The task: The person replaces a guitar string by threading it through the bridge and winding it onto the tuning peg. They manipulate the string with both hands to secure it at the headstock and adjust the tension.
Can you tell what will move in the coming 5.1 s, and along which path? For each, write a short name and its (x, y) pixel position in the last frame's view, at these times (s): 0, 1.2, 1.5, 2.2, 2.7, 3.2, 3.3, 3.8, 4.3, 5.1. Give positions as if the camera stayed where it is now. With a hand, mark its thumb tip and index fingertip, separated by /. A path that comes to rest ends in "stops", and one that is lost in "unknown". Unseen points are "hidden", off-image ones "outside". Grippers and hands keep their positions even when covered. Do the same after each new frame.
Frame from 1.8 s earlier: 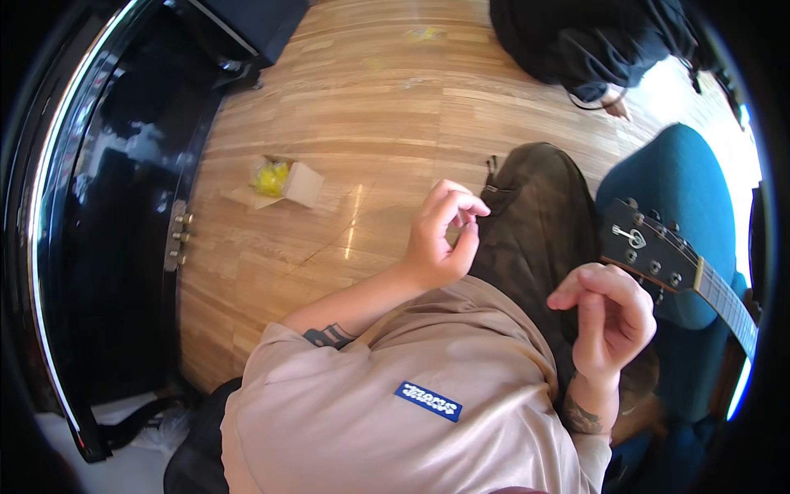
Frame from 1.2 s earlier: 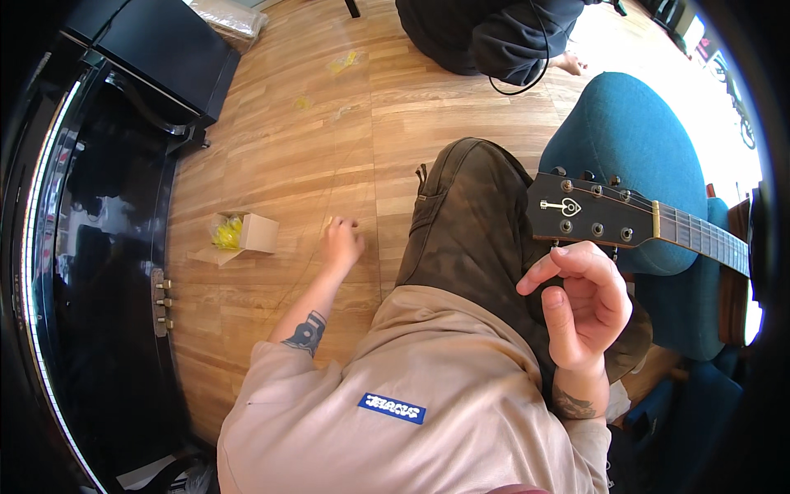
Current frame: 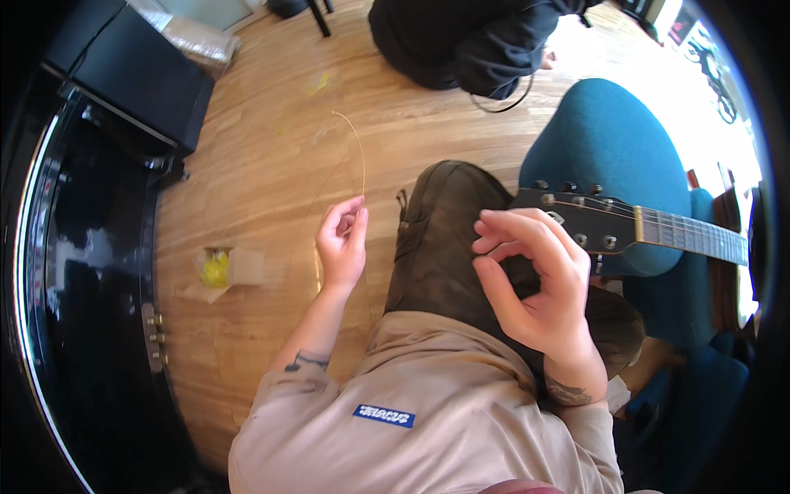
bronze guitar string: (362, 167) hidden hidden hidden hidden hidden hidden (427, 183) (454, 206) (463, 198)
bunch of loose guitar strings: hidden hidden hidden hidden hidden hidden (355, 212) (433, 180) (443, 199) (425, 201)
left hand: (362, 211)/(362, 202) (376, 239)/(377, 237) (341, 238)/(340, 237) (301, 242)/(296, 237) (300, 238)/(301, 235) (341, 216)/(343, 221) (352, 220)/(354, 217) (410, 268)/(409, 245) (420, 280)/(426, 258) (425, 276)/(428, 259)
right hand: (483, 257)/(489, 215) (592, 213)/(593, 169) (511, 267)/(511, 217) (503, 289)/(501, 250) (485, 299)/(479, 265) (439, 304)/(433, 284) (412, 274)/(403, 250) (432, 224)/(417, 206) (450, 240)/(436, 217) (445, 245)/(435, 217)

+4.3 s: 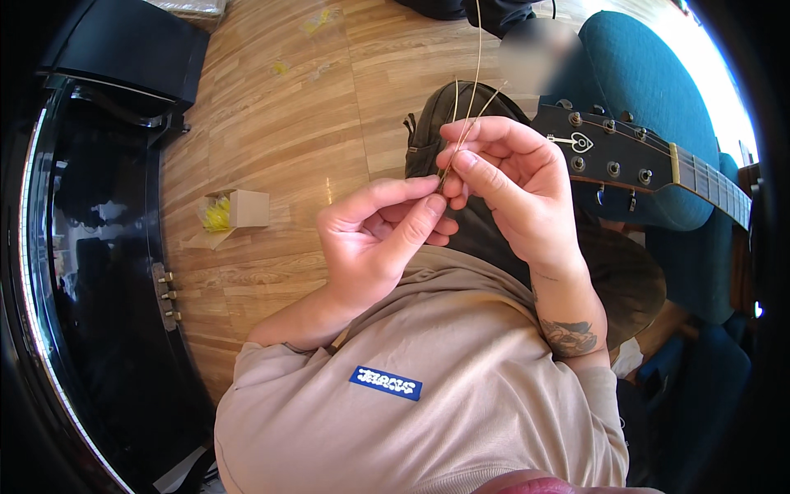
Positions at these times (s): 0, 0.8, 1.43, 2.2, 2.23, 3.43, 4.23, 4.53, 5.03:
bronze guitar string: (469, 117) (479, 109) (474, 128) (652, 208) (652, 217) (705, 248) (672, 217) (679, 208) (698, 305)
bunch of loose guitar strings: (456, 109) (434, 113) (452, 113) hidden hidden hidden hidden hidden hidden
left hand: (430, 204)/(437, 178) (436, 199)/(439, 179) (417, 188)/(418, 176) (335, 182)/(337, 173) (332, 183)/(333, 174) (450, 152)/(445, 163) (613, 146)/(622, 163) (489, 57)/(500, 74) (542, 296)/(563, 292)
right hand: (464, 155)/(447, 129) (459, 161)/(446, 130) (452, 173)/(445, 152) (700, 193)/(704, 163) (710, 203)/(715, 174) unknown

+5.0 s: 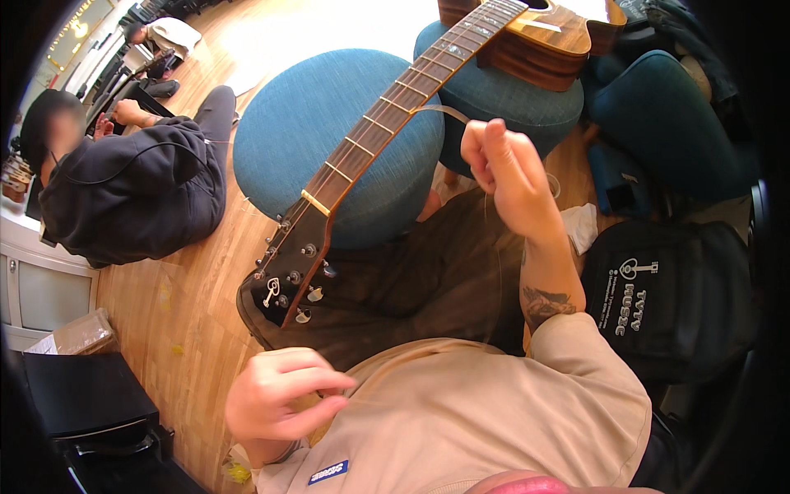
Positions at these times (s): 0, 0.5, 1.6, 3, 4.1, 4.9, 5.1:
bronze guitar string: (485, 210) (492, 278) (557, 277) outside (505, 316) (578, 230) (558, 229)
left hand: (339, 394)/(345, 382) (493, 203)/(484, 165) (569, 167)/(567, 142) unknown
right hand: (494, 119)/(483, 169) (509, 195)/(499, 231) (567, 169)/(567, 147) (587, 177)/(600, 131) (583, 133)/(596, 133) (551, 196)/(551, 193) (543, 196)/(546, 192)

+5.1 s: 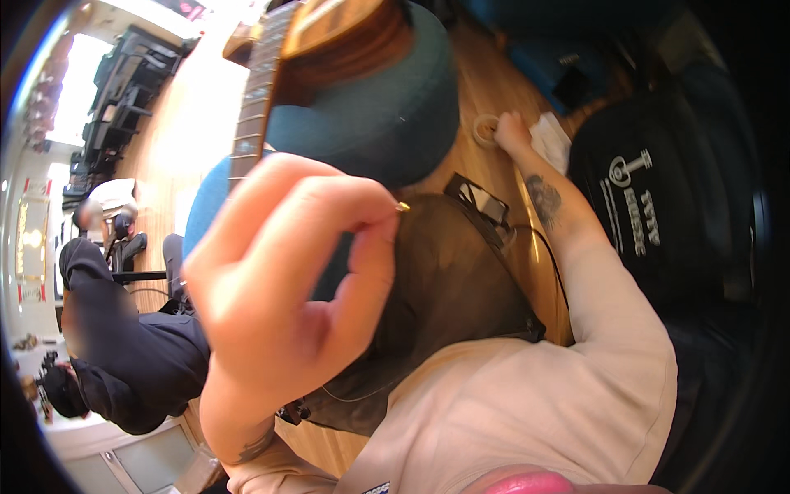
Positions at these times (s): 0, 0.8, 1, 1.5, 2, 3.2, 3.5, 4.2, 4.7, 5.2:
wooden acoustic guitar: (274, 43) (274, 43) (272, 28) (268, 42) (212, 134) (334, 97) stops
bronze guitar string: (348, 398) (329, 347) (335, 343) (301, 364) (251, 375) (381, 269) (379, 258) (398, 254) (407, 234) (418, 227)
black bridge pin: hidden outside outside (416, 4) hidden outside outside outside hidden hidden
left hand: (363, 216)/(376, 214) (270, 25)/(274, 24) (268, 55)/(269, 57) (283, 123)/(282, 127) (253, 238)/(248, 233) outside outside outside outside outside
right hand: (497, 134)/(498, 127) outside outside (428, 0)/(408, 5) (416, 24)/(410, 35) outside outside outside stops

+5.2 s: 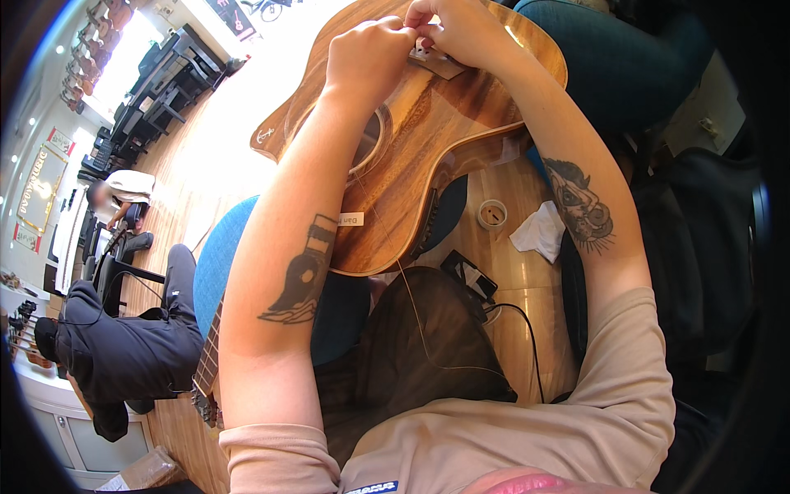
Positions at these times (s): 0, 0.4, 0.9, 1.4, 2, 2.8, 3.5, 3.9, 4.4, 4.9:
bronze guitar string: (410, 296) (410, 290) (403, 288) (405, 291) (430, 252) (397, 274) (398, 282) (400, 281) (402, 275) (321, 316)
black bridge pin: hidden hidden (412, 43) (404, 42) (402, 50) (389, 58) (369, 70) (375, 66) (350, 69) (320, 74)
left hand: (388, 44)/(405, 42) (391, 44)/(399, 44) (393, 38)/(404, 27) (389, 52)/(390, 38) (377, 58)/(373, 45) (382, 91)/(378, 80) (379, 95)/(378, 83) (382, 95)/(378, 81) (388, 99)/(376, 88) (327, 166)/(317, 158)
right hand: (425, 24)/(419, 24) (425, 26)/(416, 25) (429, 22)/(421, 23) (421, 31)/(415, 27) (432, 43)/(422, 42) (429, 37)/(426, 32) (423, 38)/(418, 36) (423, 38)/(419, 35) (423, 40)/(420, 37) (405, 66)/(403, 46)

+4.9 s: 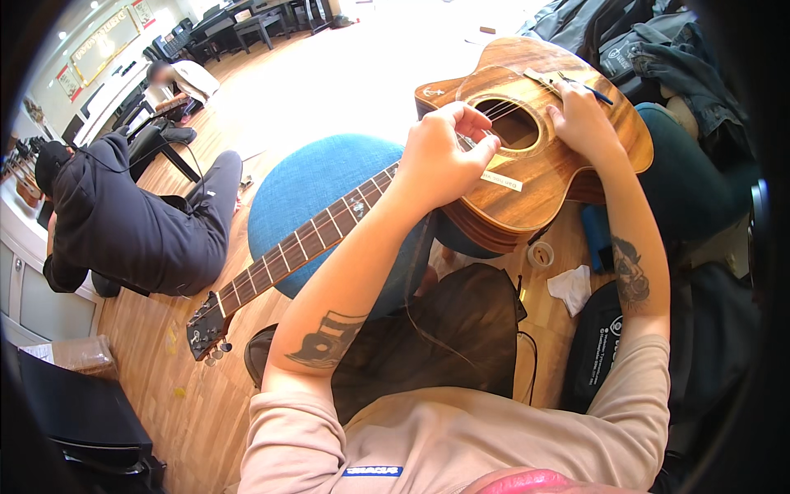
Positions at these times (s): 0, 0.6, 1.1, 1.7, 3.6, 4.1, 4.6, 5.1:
bronze guitar string: (413, 266) (392, 255) (367, 201) (314, 244) (328, 240) (256, 294) (223, 334) (216, 348)
left hand: (495, 142)/(483, 131) (441, 154)/(440, 147) (361, 214)/(364, 205) (255, 285)/(252, 286) (281, 267)/(281, 264) (234, 310)/(237, 311) (215, 347)/(214, 340) (206, 351)/(211, 341)
right hand: (552, 104)/(555, 88) (455, 148)/(451, 137) (400, 198)/(392, 188) (409, 220)/(390, 199) (379, 228)/(375, 212) (286, 279)/(271, 278) (237, 323)/(228, 322) (228, 344)/(219, 342)

